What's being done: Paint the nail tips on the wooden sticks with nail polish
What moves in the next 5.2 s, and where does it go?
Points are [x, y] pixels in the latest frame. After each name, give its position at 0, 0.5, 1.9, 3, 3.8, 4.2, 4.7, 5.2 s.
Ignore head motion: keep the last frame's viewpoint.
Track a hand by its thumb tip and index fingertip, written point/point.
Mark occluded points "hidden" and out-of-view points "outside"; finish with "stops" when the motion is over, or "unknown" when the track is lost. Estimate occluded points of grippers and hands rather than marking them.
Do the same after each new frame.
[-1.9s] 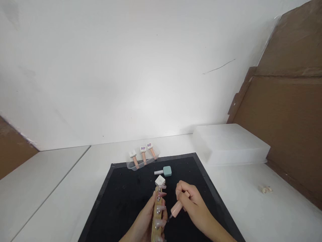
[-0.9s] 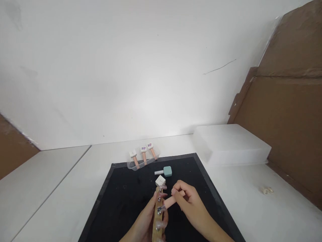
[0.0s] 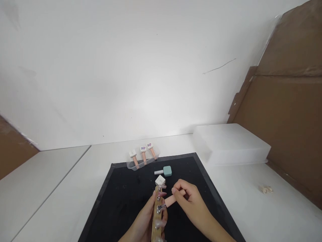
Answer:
pink nail polish brush cap: [175, 197] [177, 190] [174, 193] [175, 197] [172, 199] [174, 199] [176, 199] [172, 196]
left hand: [156, 188]/[168, 194] [156, 190]/[165, 208] [157, 188]/[165, 206] [158, 188]/[167, 203] unknown
right hand: [171, 188]/[177, 199] [179, 178]/[174, 190] [172, 191]/[172, 192] [175, 197]/[173, 199] [169, 198]/[170, 204] [172, 199]/[172, 205] [173, 200]/[175, 206] [171, 192]/[170, 197]

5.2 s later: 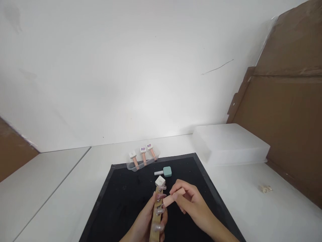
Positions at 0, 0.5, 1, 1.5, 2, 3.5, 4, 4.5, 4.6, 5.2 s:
wooden stick with nail tips: [156, 216] [157, 216] [156, 216] [157, 216] [157, 216] [156, 217] [153, 221] [153, 224] stops
pink nail polish brush cap: [173, 197] [172, 197] [176, 196] [171, 197] [172, 197] [177, 197] [179, 189] [177, 185] [179, 188] [180, 193]
left hand: [158, 189]/[168, 201] [158, 189]/[167, 206] [160, 190]/[166, 206] [159, 189]/[167, 206] [157, 190]/[168, 201] [159, 189]/[165, 209] [160, 191]/[159, 217] [160, 195]/[160, 220] stops
right hand: [172, 192]/[171, 198] [168, 190]/[171, 198] [175, 190]/[175, 194] [169, 188]/[169, 197] [171, 188]/[171, 196] [176, 185]/[177, 194] [181, 177]/[177, 183] [181, 176]/[176, 182] [180, 178]/[179, 184] [177, 186]/[174, 191]

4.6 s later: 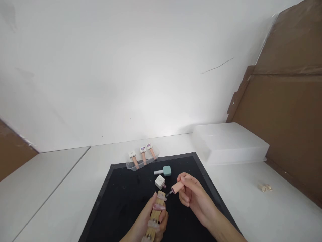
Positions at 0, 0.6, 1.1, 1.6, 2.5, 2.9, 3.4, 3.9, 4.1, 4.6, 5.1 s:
pink nail polish brush cap: [179, 186] [180, 191] [177, 195] [179, 195] [181, 195] [179, 197] [183, 197] [181, 195] stops
left hand: [161, 193]/[159, 219] [157, 191]/[159, 221] [157, 192]/[160, 223] [157, 192]/[160, 224] [156, 191]/[160, 221] [155, 189]/[160, 221] [157, 190]/[159, 220] [156, 189]/[159, 218] stops
right hand: [181, 176]/[179, 182] [177, 184]/[175, 189] [174, 194]/[171, 198] [174, 192]/[173, 199] [176, 192]/[177, 200] [174, 195]/[174, 202] [177, 197]/[181, 204] [176, 192]/[177, 199] [174, 194]/[173, 199] [173, 193]/[175, 199] [174, 194]/[178, 200]

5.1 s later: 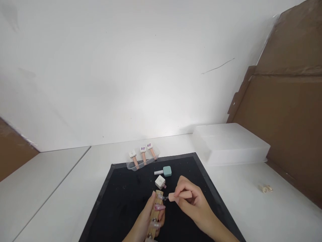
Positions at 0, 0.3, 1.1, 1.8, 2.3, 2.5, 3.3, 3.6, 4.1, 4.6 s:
pink nail polish brush cap: [180, 196] [180, 195] [177, 189] [179, 196] [178, 196] [178, 196] [179, 196] [180, 195] [177, 196] [178, 195]
right hand: [174, 196]/[178, 202] [174, 197]/[179, 202] [175, 193]/[170, 188] [174, 191]/[174, 198] [172, 192]/[172, 199] [171, 192]/[172, 199] [172, 191]/[175, 201] [175, 193]/[178, 200] [171, 192]/[173, 200] [170, 192]/[172, 200]

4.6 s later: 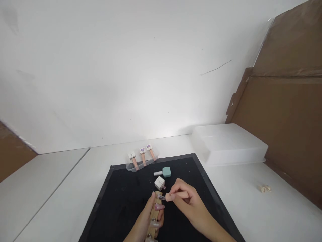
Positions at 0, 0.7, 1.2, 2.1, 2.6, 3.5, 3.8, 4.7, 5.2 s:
right hand: [169, 193]/[171, 201] [173, 190]/[178, 198] [172, 189]/[176, 198] [172, 190]/[175, 200] [171, 192]/[174, 202] [174, 192]/[178, 200] [174, 189]/[180, 200] [171, 194]/[172, 203] [175, 191]/[178, 201]

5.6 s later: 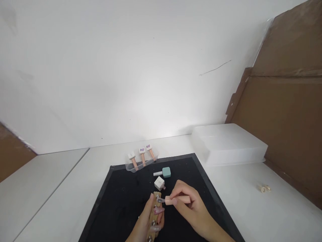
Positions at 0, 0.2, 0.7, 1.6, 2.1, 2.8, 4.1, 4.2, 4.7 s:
right hand: [172, 196]/[172, 204] [171, 198]/[171, 204] [173, 196]/[174, 203] [172, 196]/[176, 200] [171, 196]/[174, 201] [172, 193]/[178, 200] stops

